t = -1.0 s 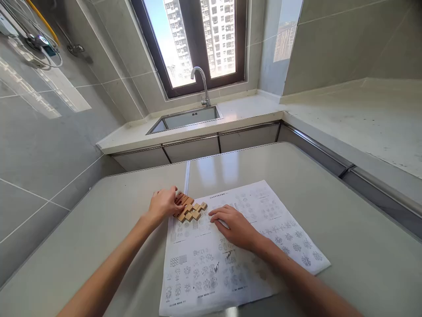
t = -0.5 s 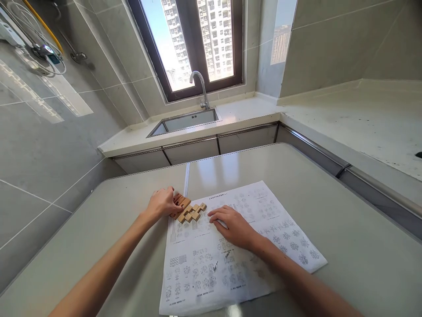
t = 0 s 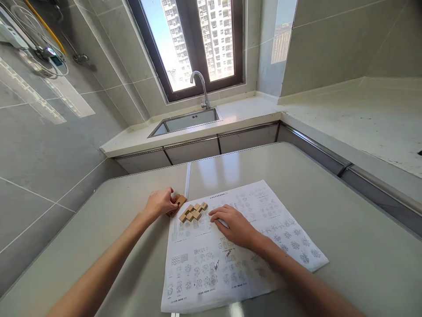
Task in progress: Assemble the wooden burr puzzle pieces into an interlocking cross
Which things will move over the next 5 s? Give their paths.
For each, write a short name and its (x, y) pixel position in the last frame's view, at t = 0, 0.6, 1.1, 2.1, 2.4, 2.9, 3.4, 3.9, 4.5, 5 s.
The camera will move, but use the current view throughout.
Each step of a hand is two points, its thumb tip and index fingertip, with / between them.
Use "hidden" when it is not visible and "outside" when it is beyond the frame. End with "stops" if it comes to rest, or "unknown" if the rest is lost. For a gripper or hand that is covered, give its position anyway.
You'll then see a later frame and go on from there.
dark notched flat wooden slat: hidden hidden hidden (148, 224) (148, 224) (148, 224) (151, 222) (146, 218) (222, 241) (232, 243)
slotted flat wooden slat: (177, 200) (176, 197) (175, 198) (179, 200) (199, 202) (228, 207) (224, 204) (224, 204) (229, 202) (230, 201)
slotted flat wooden slat: (180, 203) (179, 200) (179, 201) (182, 202) (202, 204) (233, 207) (233, 209) (232, 210) (237, 208) (238, 207)
left hand: (177, 206)/(175, 195) (175, 204)/(174, 195) (176, 201)/(174, 197) (181, 201)/(181, 197) (203, 203)/(202, 196) (216, 207)/(212, 202) (154, 220)/(145, 219) (148, 218)/(143, 224) (220, 238)/(217, 244) (231, 241)/(227, 244)
right hand: (217, 221)/(211, 226) (217, 221)/(211, 225) (217, 221)/(211, 226) (217, 221)/(211, 226) (213, 209)/(209, 199) (225, 195)/(221, 200) (228, 203)/(217, 195) (230, 200)/(215, 196) (232, 193)/(223, 196) (230, 194)/(224, 195)

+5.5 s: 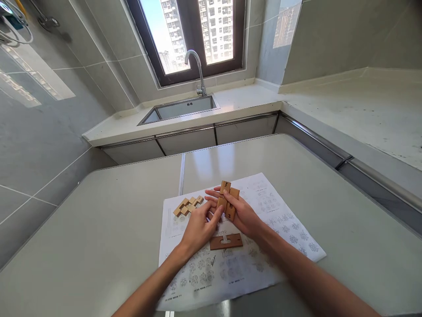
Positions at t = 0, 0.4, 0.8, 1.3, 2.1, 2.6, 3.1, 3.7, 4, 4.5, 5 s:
dark notched flat wooden slat: (226, 241) (226, 241) (226, 241) (226, 241) (226, 241) (226, 241) (226, 241) (226, 241) (226, 241) (226, 241) (211, 245)
slotted flat wooden slat: (223, 197) (220, 209) (217, 208) (213, 208) (208, 204) (217, 202) (217, 203) (213, 198) (211, 199) (197, 196) (195, 194)
slotted flat wooden slat: (232, 204) (236, 200) (231, 203) (226, 204) (213, 195) (207, 201) (209, 202) (206, 205) (205, 204) (196, 200) (193, 200)
left hand: (225, 206)/(221, 217) (208, 206)/(205, 220) (206, 206)/(204, 218) (209, 209)/(212, 217) (201, 202)/(204, 214) (206, 205)/(210, 214) (207, 207)/(212, 215) (202, 205)/(207, 214) (202, 205)/(206, 216) (192, 200)/(195, 214) (189, 200)/(192, 213)
right hand: (225, 189)/(216, 189) (228, 187)/(219, 187) (224, 187)/(214, 190) (225, 189)/(214, 188) (214, 207)/(211, 183) (209, 218)/(204, 192) (213, 219)/(204, 195) (211, 216)/(207, 190) (212, 216)/(201, 195) (215, 213)/(208, 206) (209, 249)/(212, 243)

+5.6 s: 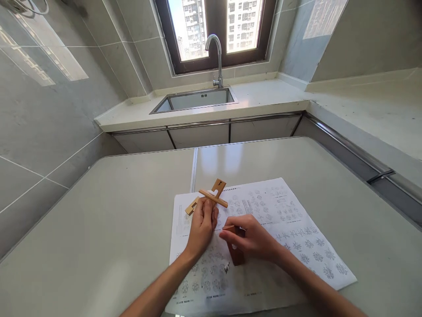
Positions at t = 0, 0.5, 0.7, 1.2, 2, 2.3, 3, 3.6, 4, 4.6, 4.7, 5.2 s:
dark notched flat wooden slat: (235, 246) (233, 200) (234, 197) (229, 199) (229, 197) (228, 197) (225, 203) (231, 196) (263, 181) (276, 179) stops
slotted flat wooden slat: (215, 193) (226, 201) (227, 200) (227, 203) (227, 201) (226, 201) (227, 200) (231, 195) (263, 183) (275, 180) stops
slotted flat wooden slat: (214, 198) (222, 202) (222, 201) (222, 209) (223, 207) (222, 207) (226, 202) (232, 192) (261, 177) (275, 182) stops
left hand: (211, 199)/(213, 211) (222, 206)/(223, 210) (223, 208)/(223, 208) (224, 213)/(224, 211) (223, 213)/(224, 210) (222, 213)/(222, 209) (222, 210)/(218, 211) (221, 209)/(218, 208) (221, 214)/(221, 212) (223, 219)/(227, 218) (224, 220)/(228, 219) (226, 231)/(231, 234)
right hand: (219, 234)/(237, 240) (241, 200)/(238, 213) (241, 198)/(240, 215) (235, 202)/(236, 215) (236, 202)/(238, 217) (235, 203)/(240, 221) (229, 206)/(234, 222) (237, 199)/(239, 214) (265, 184)/(267, 191) (263, 185)/(264, 192) (253, 190)/(255, 200) (227, 210)/(232, 221)

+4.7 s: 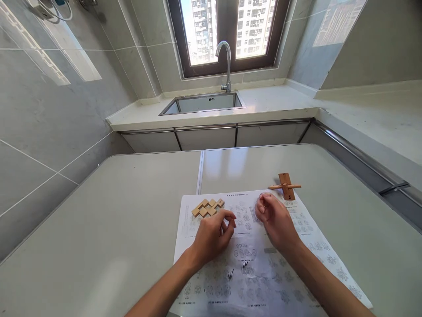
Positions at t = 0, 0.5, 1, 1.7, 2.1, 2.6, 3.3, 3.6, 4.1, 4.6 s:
pale notched wooden block: (199, 208) (199, 208) (199, 208) (199, 208) (199, 208) (200, 205) (212, 216) (207, 215) (214, 212) (222, 220)
pale notched wooden block: (208, 207) (208, 207) (208, 207) (208, 207) (208, 207) (207, 205) (220, 213) stops
pale notched wooden block: (216, 207) (216, 207) (216, 207) (216, 207) (216, 207) (216, 204) (229, 213) (230, 215) (247, 201) (233, 207)
left hand: (231, 223)/(235, 223) (233, 235)/(238, 238) (231, 234)/(235, 239) (231, 234)/(235, 238) (231, 233)/(234, 239) (211, 209)/(208, 193) (217, 235)/(220, 202) (213, 232)/(212, 201) (220, 226)/(217, 200) (230, 235)/(224, 205)
right hand: (262, 195)/(264, 205) (235, 214)/(239, 225) (233, 215)/(237, 225) (234, 215)/(237, 225) (234, 215)/(237, 224) (232, 217)/(235, 225) (232, 223)/(230, 200) (231, 226)/(227, 204) (249, 194)/(242, 208) (237, 208)/(229, 211)

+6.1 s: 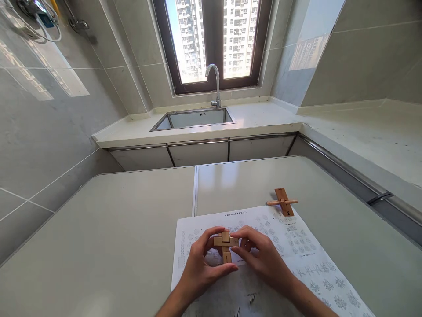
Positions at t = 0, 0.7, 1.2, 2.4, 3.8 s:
pale notched wooden block: (226, 248) (225, 248) (206, 227) (231, 246) (239, 228)
pale notched wooden block: hidden (228, 255) (224, 241) (232, 257) (242, 224)
pale notched wooden block: (226, 241) (226, 241) (205, 223) (231, 246) (237, 226)
left hand: (237, 268)/(226, 232) (237, 269)/(227, 234) (212, 228)/(203, 216) (235, 267)/(231, 236) (229, 258)/(219, 224)
right hand: (234, 246)/(232, 241) (232, 245)/(231, 243) (233, 260)/(224, 243) (237, 259)/(237, 241) (246, 222)/(245, 247)

